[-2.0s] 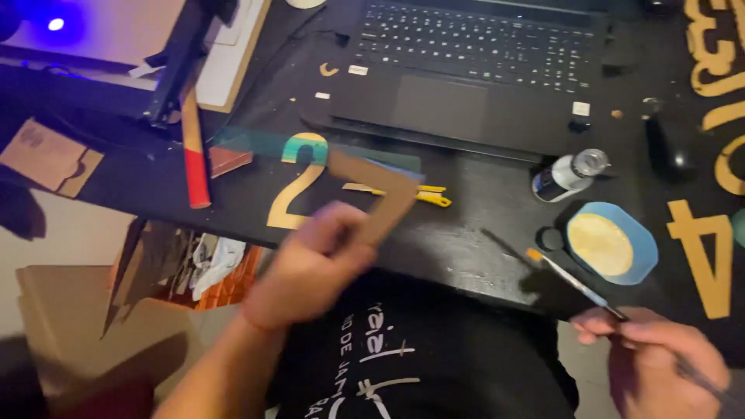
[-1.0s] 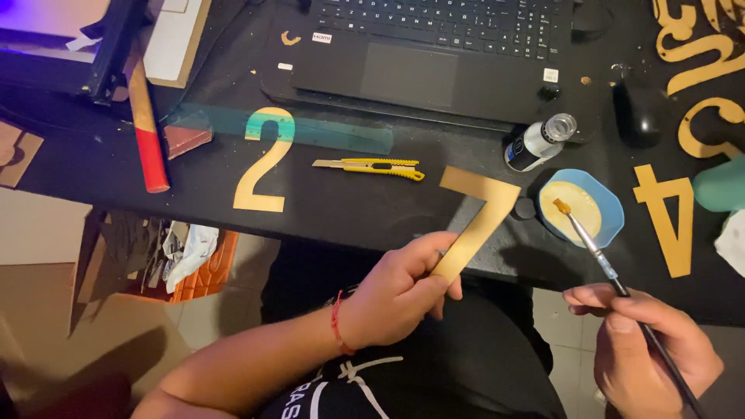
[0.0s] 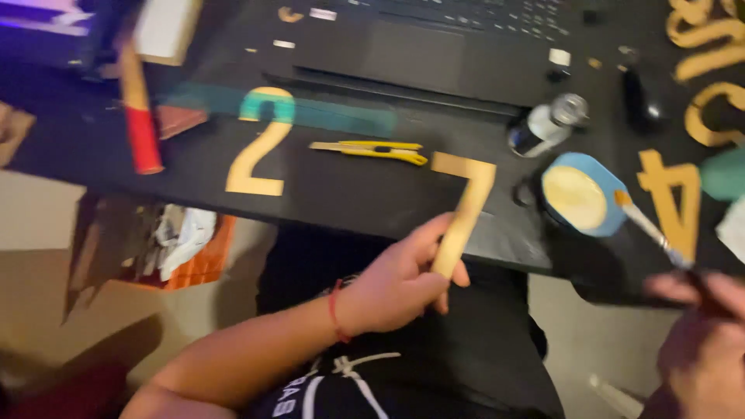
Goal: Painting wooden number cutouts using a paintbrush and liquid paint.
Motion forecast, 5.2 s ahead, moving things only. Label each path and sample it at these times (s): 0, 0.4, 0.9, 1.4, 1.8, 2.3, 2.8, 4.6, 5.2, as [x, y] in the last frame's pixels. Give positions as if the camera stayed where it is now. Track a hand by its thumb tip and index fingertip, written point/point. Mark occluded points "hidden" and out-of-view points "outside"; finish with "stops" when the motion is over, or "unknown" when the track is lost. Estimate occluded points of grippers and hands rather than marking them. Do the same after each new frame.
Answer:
wooden number 7 cutout: [467, 213] [444, 206] [460, 140] [472, 154] [484, 217] [460, 261] [462, 272] [522, 255] [397, 238]
paintbrush with black handle: [696, 280] outside [718, 222] outside [744, 293] [564, 345] [532, 380] outside outside
left hand: [440, 286]/[470, 222] [460, 251]/[448, 225] [437, 120]/[463, 76] [440, 145]/[490, 103] [435, 145]/[520, 156] [428, 207]/[496, 209] [425, 216]/[499, 218] [519, 337]/[550, 208] [549, 256]/[597, 209]
right hand: [715, 301]/[672, 280] [713, 218]/[725, 221] [665, 213]/[660, 212] outside [693, 275]/outside [550, 358]/[561, 337] [523, 392]/[527, 371] outside outside

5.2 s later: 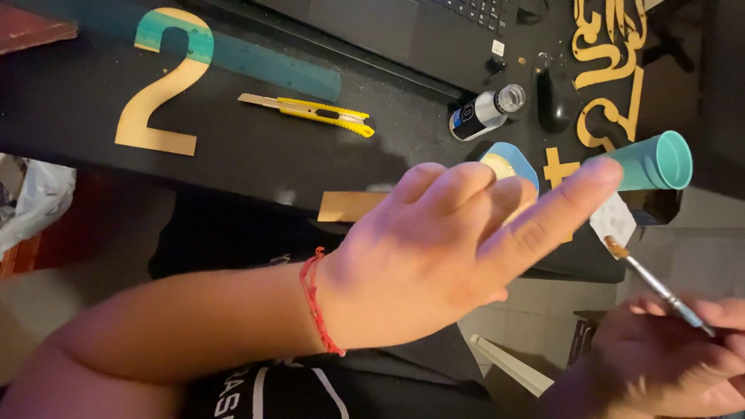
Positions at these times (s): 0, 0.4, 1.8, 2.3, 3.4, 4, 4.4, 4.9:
wooden number 7 cutout: [367, 206] [371, 202] [474, 202] [458, 198] [447, 182] [436, 175] stops
paintbrush with black handle: [703, 327] [685, 326] [580, 308] [542, 327] [521, 316] [480, 339] [508, 324] [516, 346]
left hand: [514, 228]/[594, 180] [532, 251]/[613, 187] [435, 103]/[513, 126] [414, 101]/[495, 119] [390, 90]/[486, 106] [378, 83]/[474, 93] [388, 89]/[479, 99] [388, 85]/[480, 99]
right hand: [723, 355]/[703, 324] [701, 378]/[708, 342] [525, 298]/[527, 287] [494, 317]/[495, 297] [502, 312]/[502, 294] [449, 340]/[483, 353] [468, 317]/[470, 297] [478, 337]/[470, 313]

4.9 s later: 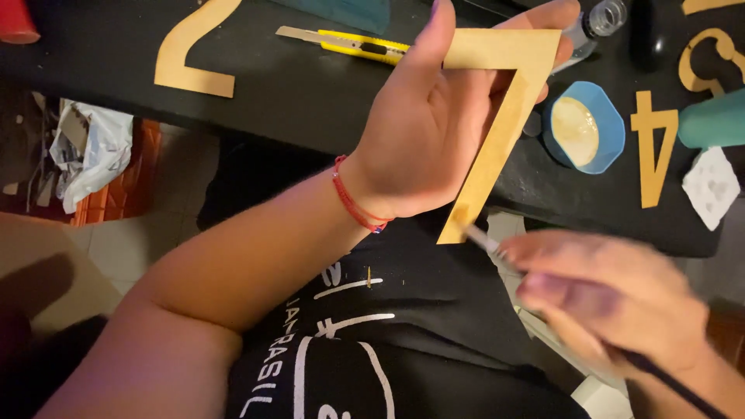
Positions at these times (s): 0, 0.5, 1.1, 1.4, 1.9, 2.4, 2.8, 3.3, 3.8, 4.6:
wooden number 7 cutout: [504, 126] [501, 126] [500, 133] [505, 154] [503, 162] [497, 185] [478, 224] [474, 241] [477, 221] [526, 190]
paintbrush with black handle: [588, 326] [595, 291] [589, 319] [672, 251] [597, 309] [741, 243] [710, 260] outside [707, 168] outside
left hand: [447, 3]/[568, 17] [442, 5]/[561, 14] [438, 6]/[563, 18] [439, 27]/[574, 49] [444, 36]/[572, 61] [440, 60]/[571, 86] [399, 143]/[526, 171] [467, 231]/[505, 257] [464, 230]/[507, 233] [512, 196]/[561, 209]
right hand: [538, 312]/[531, 285] [548, 275]/[546, 253] [546, 318]/[540, 297] [614, 229]/[634, 220] [553, 286]/[578, 296] [725, 252]/outside [716, 249]/[688, 236] [726, 146]/[737, 146] [639, 157]/[651, 151] outside

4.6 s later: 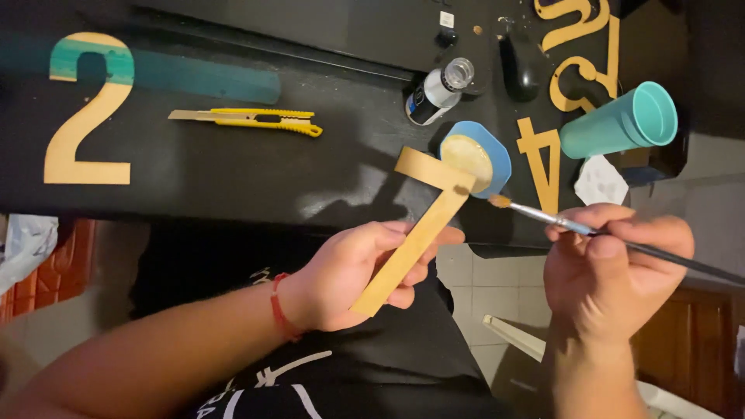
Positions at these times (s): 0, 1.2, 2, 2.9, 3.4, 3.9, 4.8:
wooden number 7 cutout: [425, 230] [428, 242] [428, 241] [430, 243] [430, 248] [426, 243] [428, 261]
paintbrush with black handle: [619, 241] [597, 278] [564, 332] [598, 310] [634, 282] [552, 304] [612, 272]
left hand: [411, 239]/[460, 242] [406, 260]/[462, 258] [392, 259]/[449, 273] [393, 263]/[450, 275] [393, 266]/[451, 277] [386, 274]/[451, 273] [381, 288]/[449, 290]
right hand: [601, 241]/[619, 226] [571, 258]/[580, 262] [540, 319]/[534, 286] [583, 305]/[575, 280] [621, 282]/[611, 275] [528, 295]/[532, 273] [630, 291]/[614, 262]

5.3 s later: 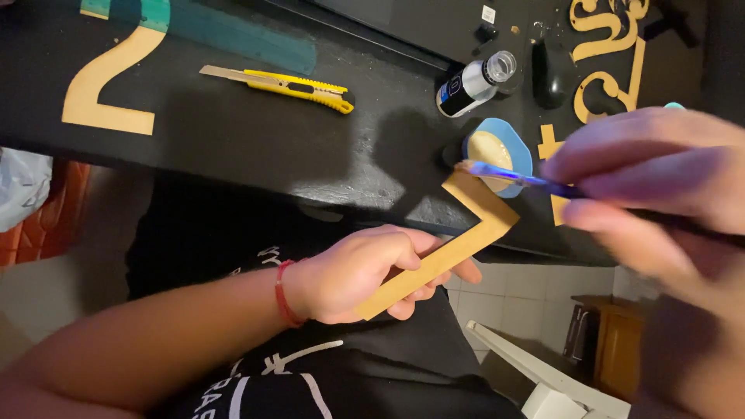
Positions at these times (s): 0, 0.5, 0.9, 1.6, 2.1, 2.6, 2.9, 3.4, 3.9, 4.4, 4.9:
wooden number 7 cutout: [456, 250] [458, 270] [445, 264] [451, 283] [449, 288] [452, 293] [452, 290] [455, 288] [458, 292] [447, 281] [442, 275]
paintbrush with black handle: [611, 203] [626, 212] [635, 239] [635, 231] [619, 240] [625, 235] [630, 206] [624, 180] [618, 199] [621, 226] [627, 215]
left hand: [412, 274]/[472, 283] [413, 283]/[460, 305] [405, 281]/[453, 302] [409, 282]/[454, 322] [408, 286]/[457, 327] [410, 291]/[459, 332] [412, 287]/[458, 328] [414, 290]/[462, 328] [416, 293]/[464, 329] [404, 279]/[457, 322] [397, 277]/[450, 317]
right hand: [583, 221]/[569, 202] [585, 230]/[578, 212] [640, 242]/[642, 255] [626, 227]/[636, 235] [603, 247]/[618, 257] [618, 243]/[617, 247] [652, 205]/[661, 205] [648, 184]/[657, 188] [609, 210]/[607, 209] [605, 234]/[610, 244] [627, 203]/[628, 207]

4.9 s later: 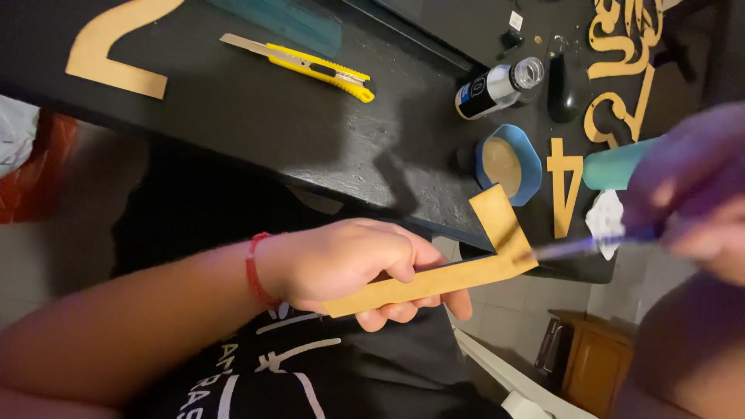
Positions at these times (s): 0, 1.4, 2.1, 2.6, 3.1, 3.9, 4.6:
wooden number 7 cutout: [456, 276] [443, 245] [444, 249] [455, 237] [438, 193] [431, 191] [447, 203]
paintbrush with black handle: [646, 233] [644, 336] [637, 344] [716, 312] [586, 356] [620, 325] [559, 307]
left hand: [411, 274]/[458, 319] [380, 267]/[446, 291] [383, 273]/[439, 305] [398, 260]/[454, 273] [386, 225]/[419, 222] [406, 218]/[448, 198] [424, 237]/[459, 226]
right hand: [650, 221]/[646, 226] [668, 375]/[640, 327] [673, 387]/[623, 325] [729, 295]/outside [586, 385]/[584, 329] [647, 342]/[609, 312] [551, 312]/[574, 299]

